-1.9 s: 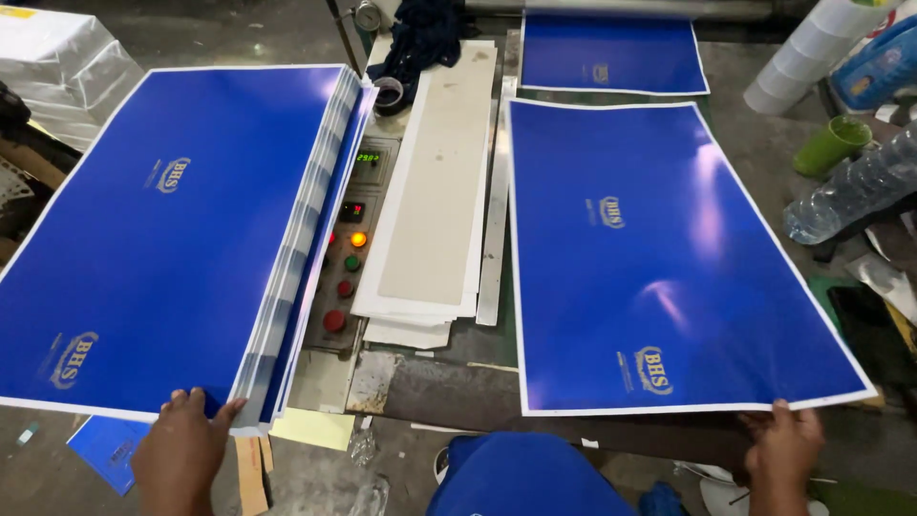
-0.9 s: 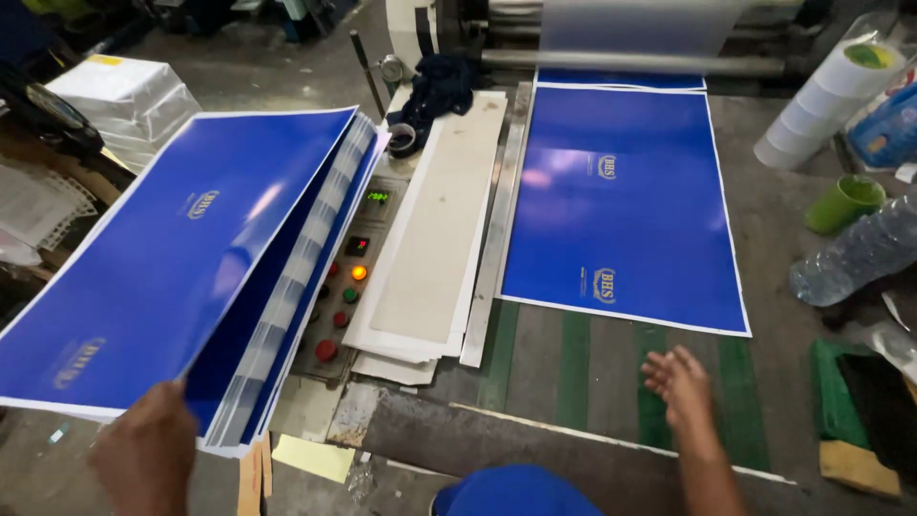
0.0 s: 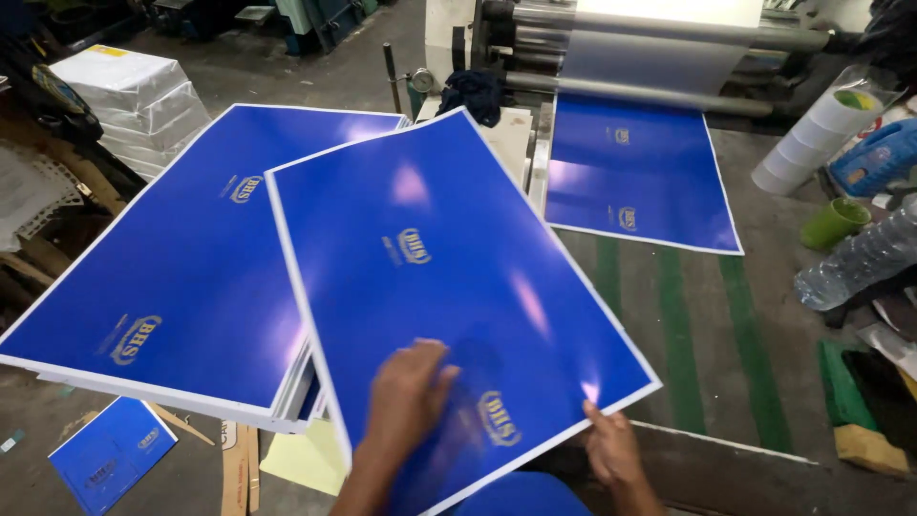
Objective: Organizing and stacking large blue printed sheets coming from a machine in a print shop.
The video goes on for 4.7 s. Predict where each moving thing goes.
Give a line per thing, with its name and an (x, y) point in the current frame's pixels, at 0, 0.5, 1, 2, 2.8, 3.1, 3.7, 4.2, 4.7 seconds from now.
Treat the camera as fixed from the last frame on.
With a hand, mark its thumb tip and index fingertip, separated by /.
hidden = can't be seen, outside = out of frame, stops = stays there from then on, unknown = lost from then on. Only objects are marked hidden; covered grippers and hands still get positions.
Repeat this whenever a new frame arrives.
large blue printed sheet: (444, 294) (630, 319) (677, 342) (621, 192) stops
large blue printed sheet: (193, 244) (193, 244) (248, 252) (235, 256) (247, 271) (275, 275) (517, 281) (661, 323) (655, 263)
large blue printed sheet: hidden hidden hidden hidden (47, 268) (47, 268) (47, 268) (47, 268) (229, 236)
left hand: (450, 373)/(440, 351) (278, 388)/(217, 382) (241, 411)/(243, 420) (216, 399)/(221, 408) (427, 389)/(417, 390) (407, 444)/(413, 407) (278, 371)/(207, 348) (273, 383)/(221, 380) (245, 371)/(223, 368)
right hand: (584, 405)/(577, 395) (753, 455)/(760, 442) (801, 485)/(810, 470) (709, 352)/(699, 347) (445, 421)/(446, 404) (482, 392)/(477, 388) (669, 415)/(666, 405) (783, 497)/(781, 489) (742, 393)/(736, 389)

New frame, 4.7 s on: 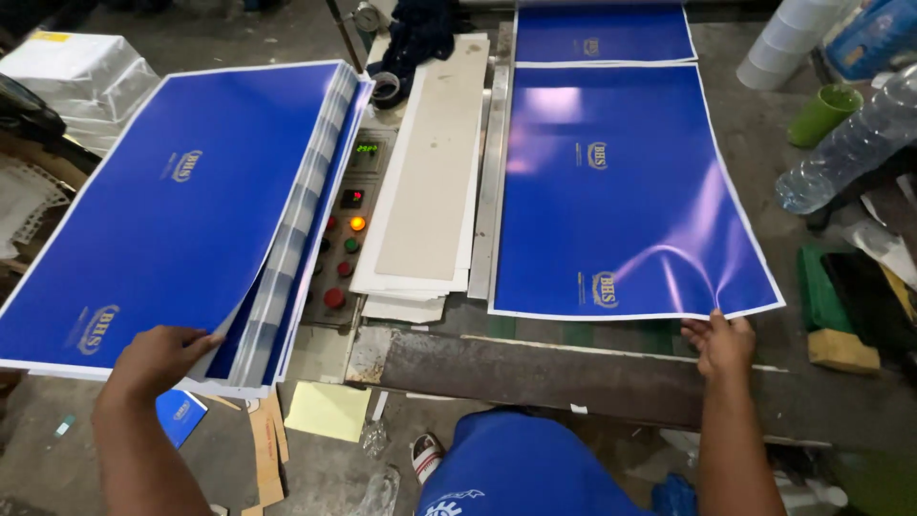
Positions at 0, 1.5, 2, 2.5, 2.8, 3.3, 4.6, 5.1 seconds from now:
large blue printed sheet: (619, 186) (580, 55) (580, 55) (580, 55) (580, 55) (580, 55) hidden hidden
large blue printed sheet: (175, 208) (446, 245) (546, 254) (652, 263) (660, 239) (613, 159) (523, 47) (523, 47)
large blue printed sheet: hidden (169, 215) (169, 215) (172, 206) (182, 210) (169, 195) (270, 213) (421, 236)
left hand: (216, 336)/(199, 336) (377, 310)/(375, 292) (253, 349)/(231, 354) (233, 342)/(225, 348) (240, 350)/(233, 349) (227, 349)/(234, 350) (471, 291)/(467, 271) (383, 305)/(379, 283)
right hand: (717, 309)/(712, 307) (607, 367)/(615, 349) unknown

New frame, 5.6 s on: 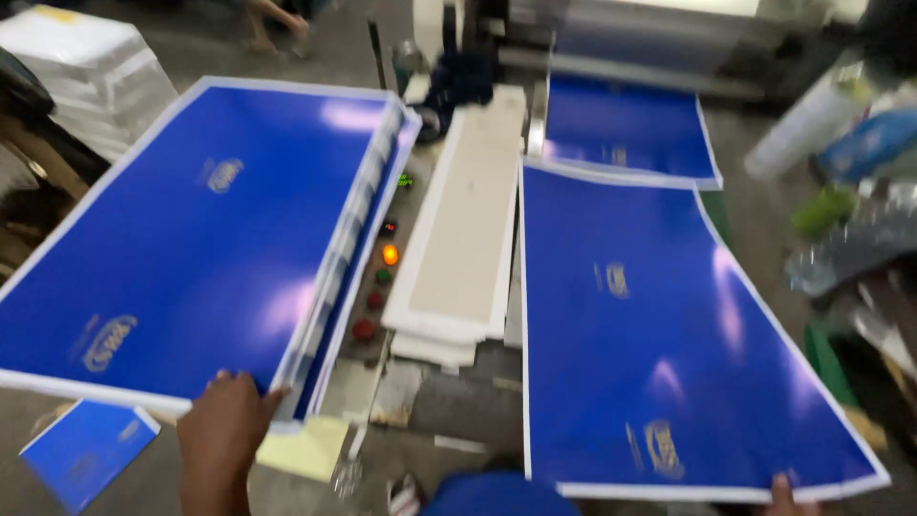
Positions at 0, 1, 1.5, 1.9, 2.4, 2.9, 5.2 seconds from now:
large blue printed sheet: (659, 330) (651, 155) (651, 155) (651, 155) (651, 155) (651, 155) hidden
large blue printed sheet: (201, 236) (250, 225) (317, 272) (426, 286) (605, 327) (709, 351) (655, 154)
left hand: (288, 393)/(250, 399) (207, 362)/(174, 391) (483, 342)/(472, 349) (538, 412)/(528, 372) (307, 396)/(263, 405) (269, 389)/(248, 406) (289, 381)/(277, 393)
right hand: (770, 489)/(767, 478) (719, 373)/(728, 365) (542, 387)/(540, 359) (565, 423)/(559, 420) (718, 462)/(724, 445) outside/(813, 507) unknown

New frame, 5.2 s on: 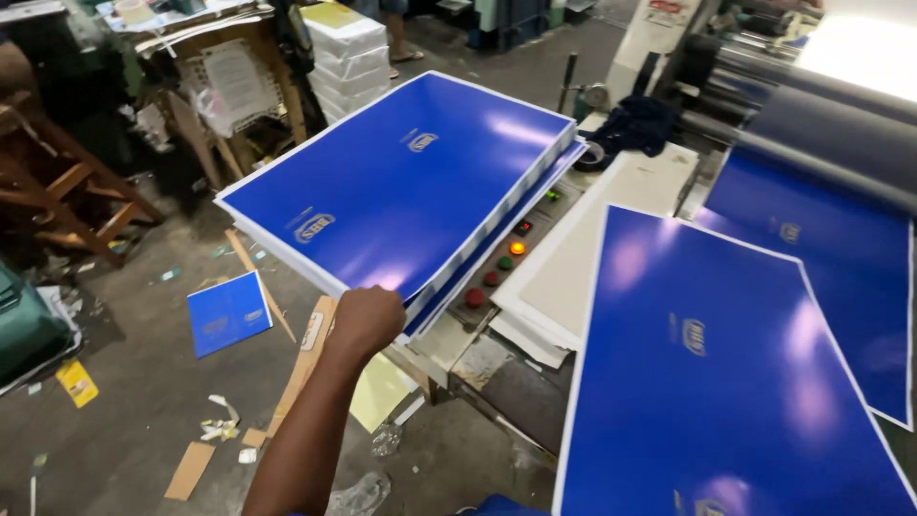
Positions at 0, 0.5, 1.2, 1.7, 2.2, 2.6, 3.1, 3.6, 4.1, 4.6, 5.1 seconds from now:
large blue printed sheet: hidden hidden (811, 398) (841, 362) (786, 234) stops
large blue printed sheet: (401, 179) (404, 201) (462, 210) (472, 207) (447, 233) (456, 256) (452, 254) (570, 318) (733, 391) (763, 439) (801, 397)
large blue printed sheet: hidden (312, 179) (312, 179) (312, 179) (312, 179) (312, 179) (312, 179) (312, 179) (312, 179) (386, 178) (386, 236)
left hand: (396, 308)/(383, 315) (448, 322)/(441, 327) (476, 350)/(457, 357) (469, 349)/(453, 356) (517, 370)/(498, 378) (579, 430)/(564, 425) (562, 467)/(552, 454) (394, 323)/(356, 295) (381, 330)/(351, 328) (378, 307)/(356, 319) (443, 350)/(425, 358)

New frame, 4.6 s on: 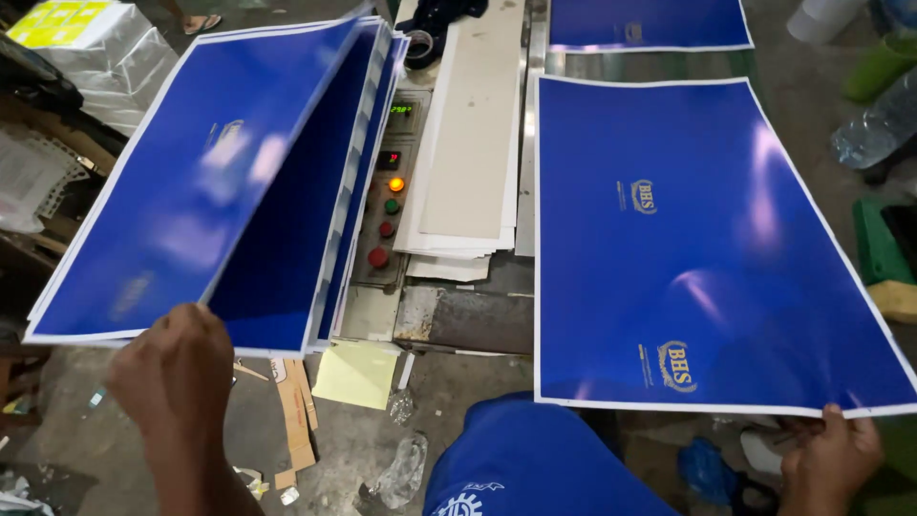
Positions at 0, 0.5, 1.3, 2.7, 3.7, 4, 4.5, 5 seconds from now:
large blue printed sheet: (681, 244) (699, 185) outside outside outside outside outside hidden
large blue printed sheet: (193, 179) (227, 250) (250, 265) (665, 237) (655, 137) (624, 9) stops
large blue printed sheet: (279, 236) (279, 236) (279, 236) (279, 236) (222, 203) (292, 208) (343, 230) (547, 211)
left hand: (275, 322)/(260, 346) (364, 326)/(351, 344) (447, 299)/(442, 290) (311, 342)/(286, 353) (320, 300)/(311, 308) (427, 288)/(424, 278) (503, 329)/(496, 301) (356, 344)/(315, 290)
right hand: (826, 407)/(833, 386) (805, 331)/(819, 319) (624, 263)/(619, 256) (794, 369)/(795, 359) (731, 276)/(721, 275) (623, 294)/(619, 282) (532, 317)/(528, 308) (702, 325)/(706, 321)

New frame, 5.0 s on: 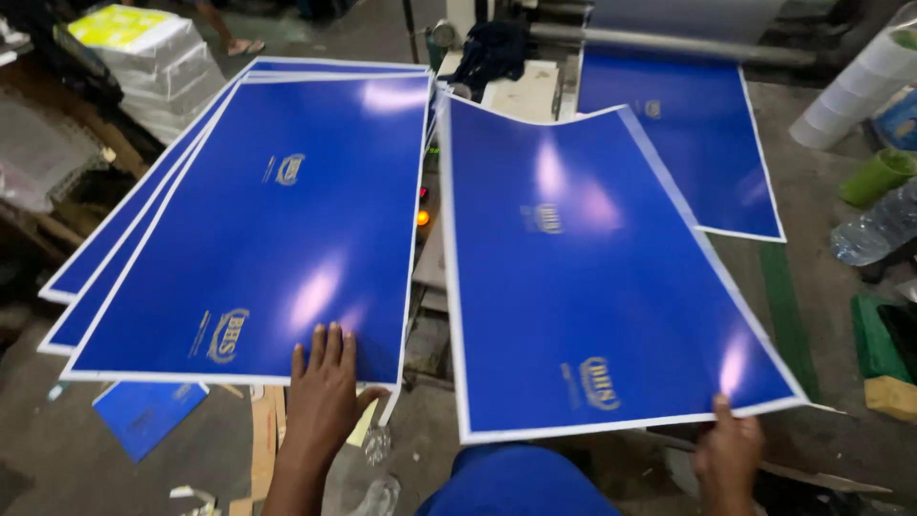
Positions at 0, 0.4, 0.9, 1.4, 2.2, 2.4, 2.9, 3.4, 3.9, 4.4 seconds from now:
large blue printed sheet: (587, 272) (707, 299) (710, 295) (733, 264) outside stops
large blue printed sheet: (279, 222) (282, 227) (286, 219) (297, 239) (426, 268) (476, 298) (587, 263) (663, 276) (680, 307) (682, 296)
large blue printed sheet: hidden hidden (407, 327) (407, 327) (407, 327) (407, 327) (407, 327) (407, 327) (301, 225) (319, 214)
left hand: (386, 385)/(352, 327) (370, 372)/(371, 357) (313, 319)/(303, 321) (336, 343)/(328, 337) (540, 348)/(534, 350) (655, 348)/(657, 336) (598, 350)/(602, 326) (408, 397)/(408, 338) (405, 384)/(405, 358) (331, 301)/(334, 298)
right hand: (720, 396)/(724, 392) (842, 461)/(852, 443) (822, 455)/(828, 444) (812, 418)/(815, 413) (687, 375)/(674, 362) (634, 415)/(616, 378) (679, 369)/(676, 359) (738, 391)/(752, 377) (778, 456)/(789, 440) (770, 442)/(779, 431)

